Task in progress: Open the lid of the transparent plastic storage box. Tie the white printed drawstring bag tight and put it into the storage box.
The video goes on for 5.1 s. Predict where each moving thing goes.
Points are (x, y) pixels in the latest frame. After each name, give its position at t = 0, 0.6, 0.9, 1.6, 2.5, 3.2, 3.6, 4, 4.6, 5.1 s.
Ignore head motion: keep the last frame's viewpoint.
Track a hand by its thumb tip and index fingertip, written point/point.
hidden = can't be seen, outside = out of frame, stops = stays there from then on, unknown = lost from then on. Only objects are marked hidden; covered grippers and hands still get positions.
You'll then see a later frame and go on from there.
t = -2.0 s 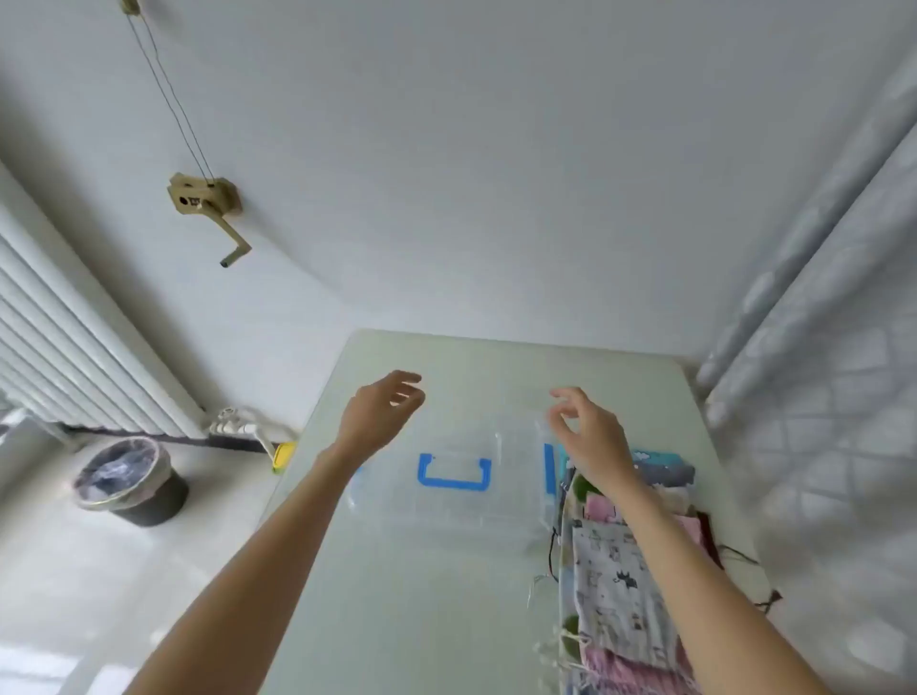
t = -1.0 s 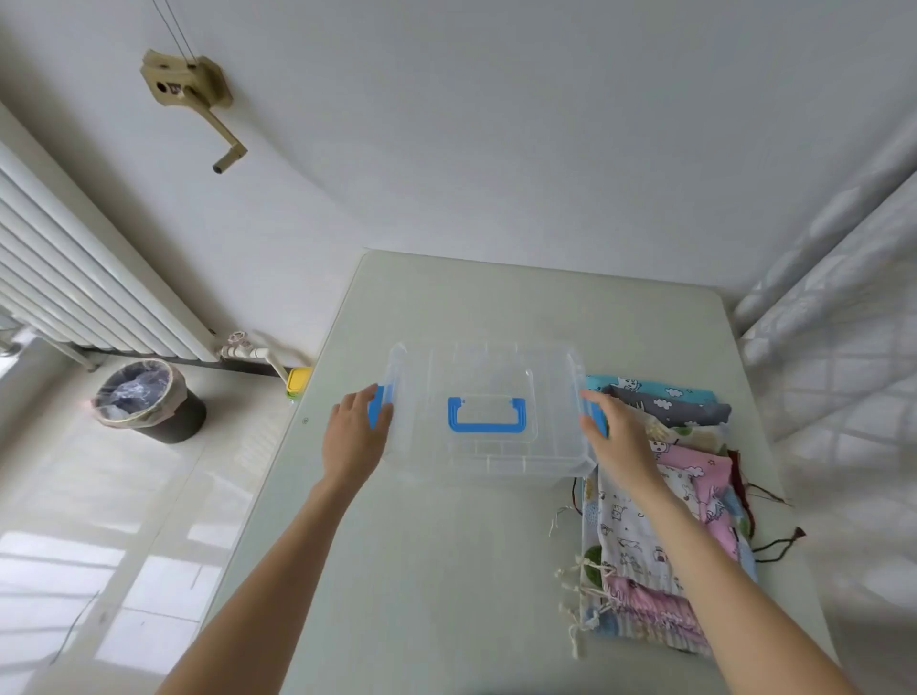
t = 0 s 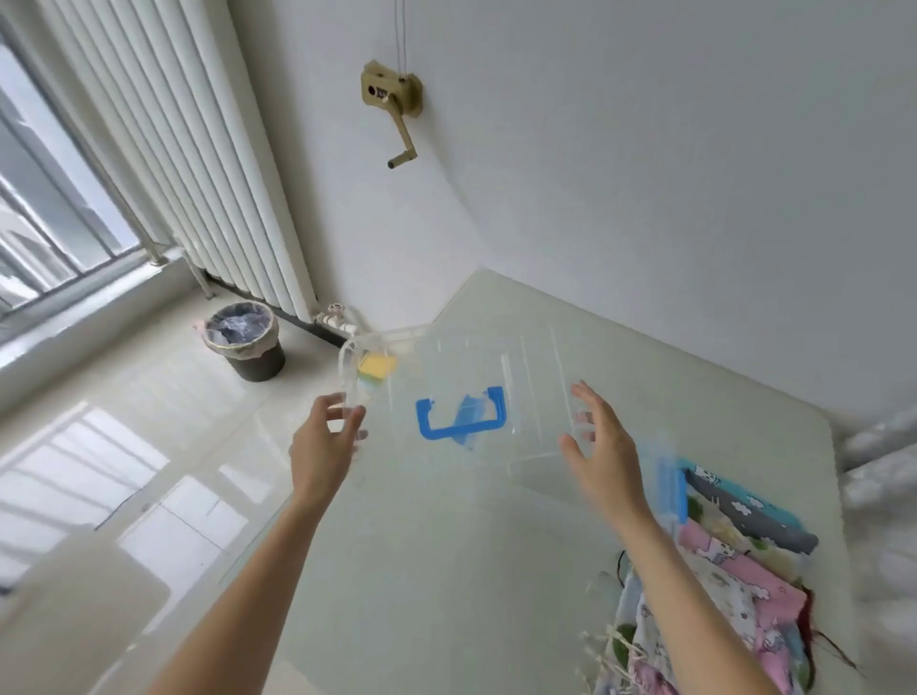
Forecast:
transparent box lid with blue handle: (460, 401) (351, 462) (381, 456) stops
white printed drawstring bag: (716, 609) (716, 609) (716, 609) (716, 609) (716, 609) (684, 654) (685, 663) (668, 632) (656, 627) (644, 634)
left hand: (360, 405)/(345, 395) (285, 512)/(266, 526) (361, 505)/(356, 484) (417, 518)/(423, 504) (623, 647)/(624, 626) (573, 615)/(572, 621) (597, 583)/(587, 627) (579, 542)/(564, 571) (580, 570)/(596, 588) (597, 589)/(616, 596)
right hand: (565, 436)/(570, 387) (464, 478)/(463, 451) (489, 482)/(473, 448) (478, 478)/(471, 456) outside/(724, 686) outside outside (730, 661)/(729, 685) (703, 673)/(697, 659) (670, 636)/(682, 624)

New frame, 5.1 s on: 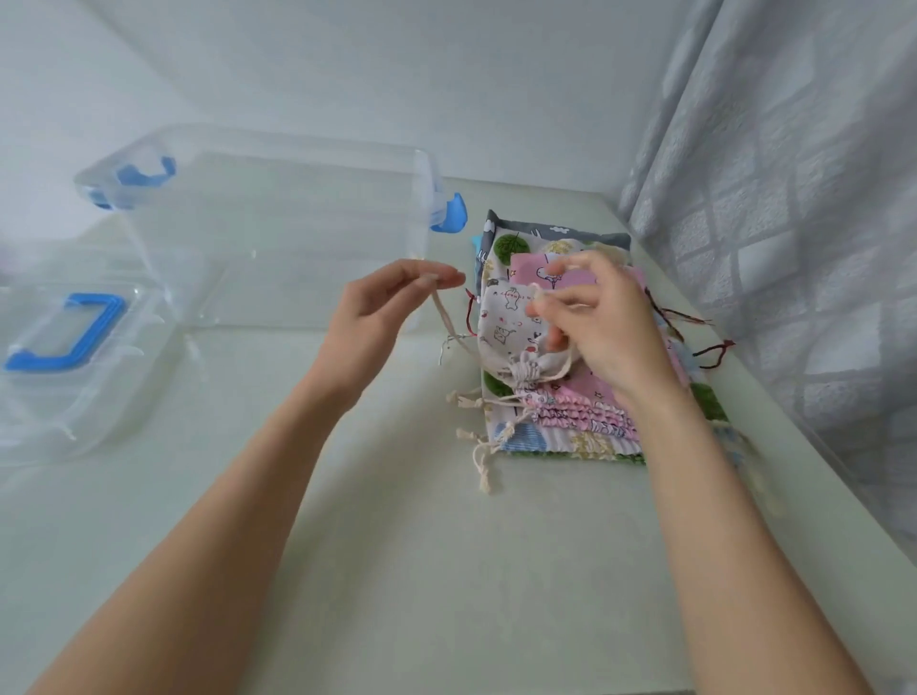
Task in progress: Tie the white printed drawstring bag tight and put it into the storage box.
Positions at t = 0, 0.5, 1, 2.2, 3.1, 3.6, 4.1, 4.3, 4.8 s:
white printed drawstring bag: (513, 327) (504, 359) (501, 316) (508, 308) (486, 332) (515, 319) (497, 332) (494, 342) (494, 342)
left hand: (429, 282)/(456, 279) (441, 286)/(463, 259) (460, 278)/(484, 286) (404, 263)/(430, 268) (420, 277)/(431, 265) (441, 305)/(444, 308) (456, 320)/(468, 326) (452, 332)/(476, 304) (463, 324)/(479, 301)
right hand: (537, 296)/(542, 272) (457, 305)/(457, 303) (511, 300)/(507, 296) (551, 283)/(553, 274) (494, 361)/(504, 348) (578, 256)/(571, 290) (532, 289)/(512, 287) (516, 308)/(501, 304) (516, 301)/(505, 301)

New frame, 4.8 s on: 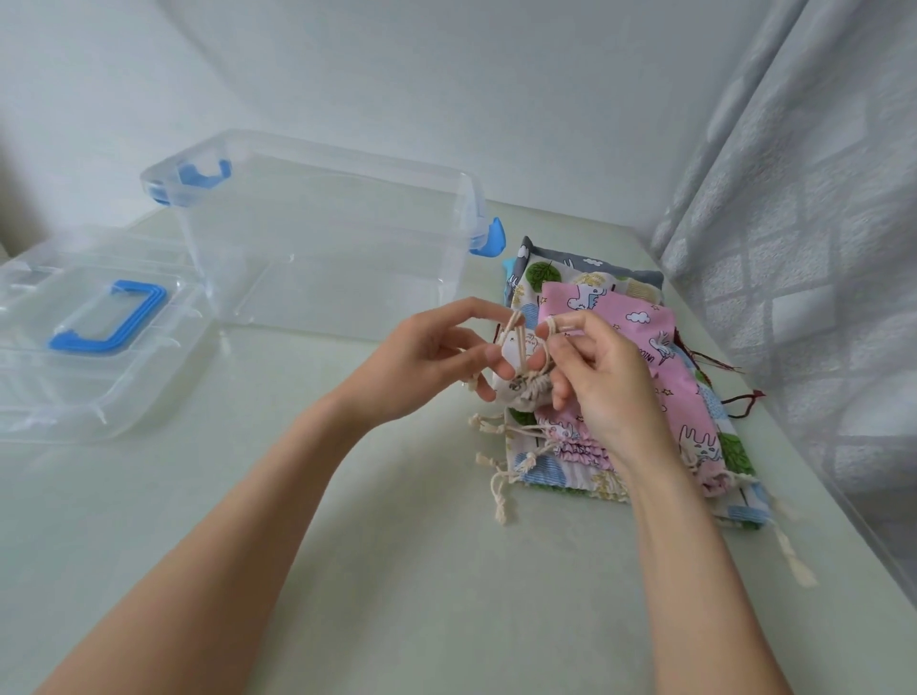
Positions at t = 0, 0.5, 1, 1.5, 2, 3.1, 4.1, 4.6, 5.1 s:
left hand: (496, 350)/(512, 328) (514, 367)/(524, 345) (516, 324)/(503, 319) (532, 367)/(514, 336) (520, 368)/(507, 349) (510, 343)/(528, 335) (490, 325)/(497, 339) (464, 313)/(468, 323) (495, 306)/(510, 298)
right hand: (550, 332)/(539, 331) (517, 352)/(499, 347) (518, 333)/(510, 364) (524, 335)/(509, 350) (524, 337)/(511, 353) (537, 332)/(529, 332) (536, 346)/(551, 346) (550, 345)/(568, 355) (528, 379)/(544, 340)

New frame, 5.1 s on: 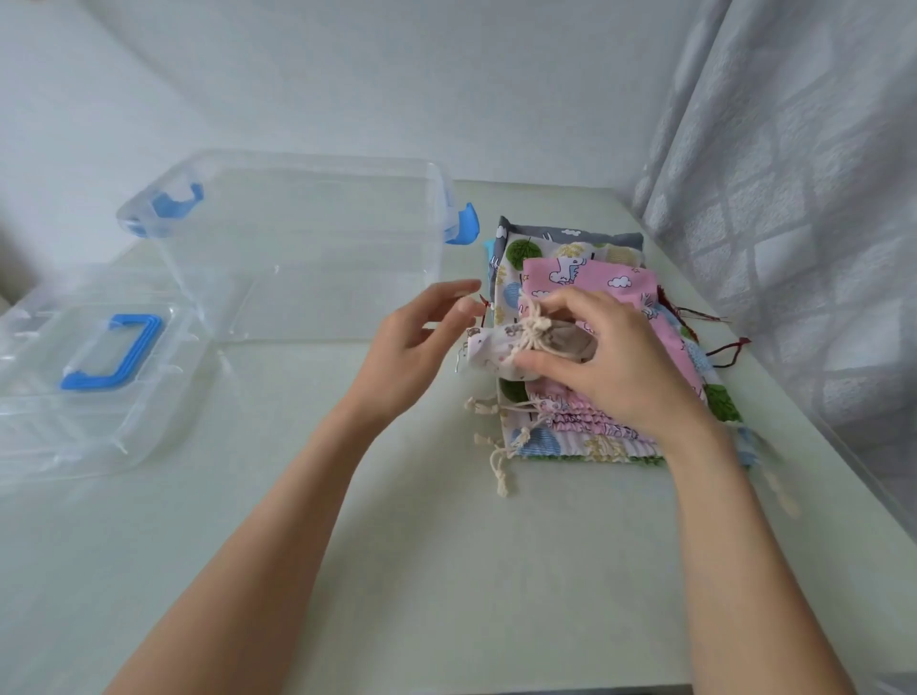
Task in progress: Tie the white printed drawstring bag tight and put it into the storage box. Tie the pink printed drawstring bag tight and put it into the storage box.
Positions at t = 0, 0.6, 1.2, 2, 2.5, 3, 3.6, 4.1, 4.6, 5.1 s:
white printed drawstring bag: (521, 347) (532, 293) (304, 194) (322, 288) stops
pink printed drawstring bag: (570, 380) (570, 380) (570, 380) (570, 380) (580, 346) (583, 344) (583, 344) (558, 351) (569, 354) (547, 328)
left hand: (470, 295)/(486, 285) (503, 295)/(502, 267) (266, 188)/(260, 179) (565, 425)/(545, 373) (514, 388)/(525, 380) (499, 390)/(502, 396) (469, 295)/(486, 330) (466, 310)/(451, 338) (489, 326)/(487, 360) (449, 275)/(511, 279)
right hand: (511, 361)/(522, 321) (603, 328)/(606, 283) (385, 216)/(362, 207) (618, 372)/(615, 348) (686, 423)/(661, 399) (668, 400)/(666, 407) (676, 321)/(675, 335) (595, 333)/(590, 352) (622, 323)/(604, 341) (480, 343)/(487, 363)

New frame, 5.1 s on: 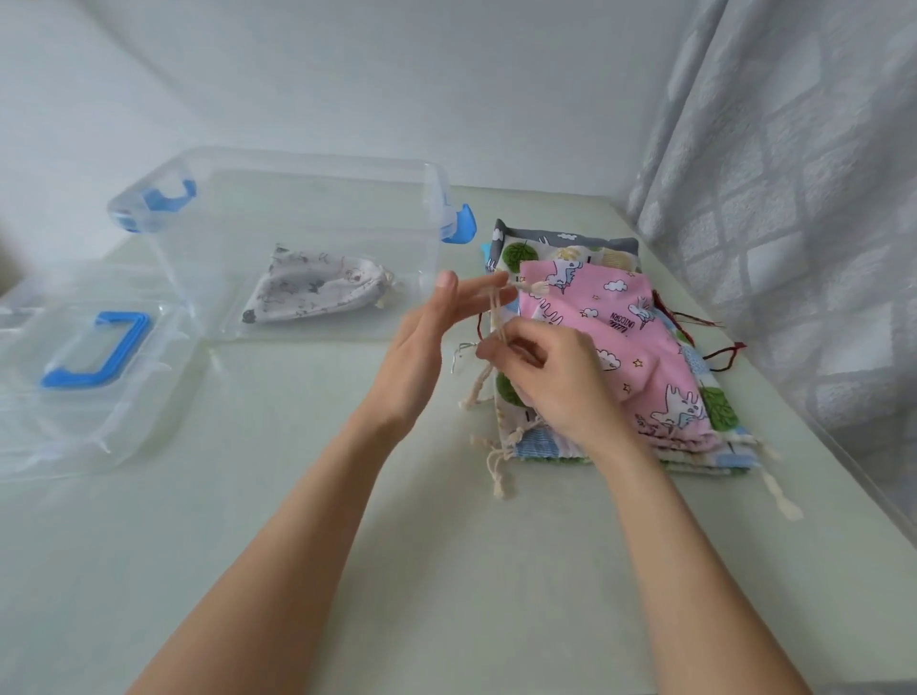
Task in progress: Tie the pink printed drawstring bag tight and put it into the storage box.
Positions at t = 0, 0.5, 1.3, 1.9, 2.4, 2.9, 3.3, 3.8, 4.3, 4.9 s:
pink printed drawstring bag: (545, 330) (551, 357) (543, 369) (544, 360) (551, 354) (541, 372) (534, 373) (535, 372) (524, 380) (522, 377)
left hand: (447, 271)/(509, 277) (504, 342)/(515, 342) (518, 369)/(532, 355) (461, 311)/(466, 322) (444, 299)/(436, 327) (503, 351)/(507, 345) (510, 381)/(517, 373) (514, 372)/(508, 374) (504, 384)/(484, 395) (486, 372)/(484, 399)
right hand: (477, 342)/(484, 362) (541, 341)/(533, 356) (529, 358)/(530, 344) (568, 325)/(569, 316) (631, 299)/(619, 325) (559, 350)/(563, 342) (546, 361)/(552, 362) (547, 341)/(565, 372) (537, 345)/(515, 341) (526, 366)/(521, 361)

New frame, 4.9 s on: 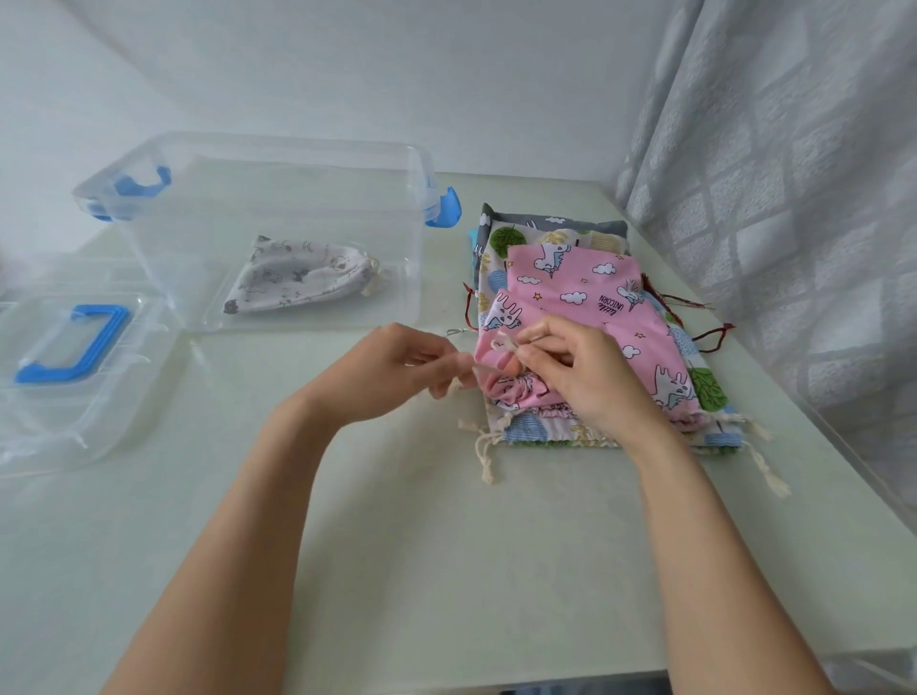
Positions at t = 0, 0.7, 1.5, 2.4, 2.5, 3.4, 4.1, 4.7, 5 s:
pink printed drawstring bag: (510, 361) (521, 364) (524, 366) (526, 371) (525, 372) (501, 367) (514, 369) (511, 389) (515, 384)
left hand: (472, 355)/(471, 383) (502, 368)/(526, 330) (500, 333)/(501, 331) (517, 353)/(503, 342) (517, 355)/(499, 345) (500, 336)/(485, 338) (515, 342)/(522, 321) (490, 351)/(500, 350) (488, 337)/(499, 336)
right hand: (514, 349)/(508, 344) (509, 340)/(505, 345) (515, 334)/(505, 348) (520, 347)/(516, 347) (514, 350)/(517, 339) (523, 309)/(514, 315) (554, 322)/(551, 322) (531, 357)/(535, 355) (534, 355)/(541, 353)

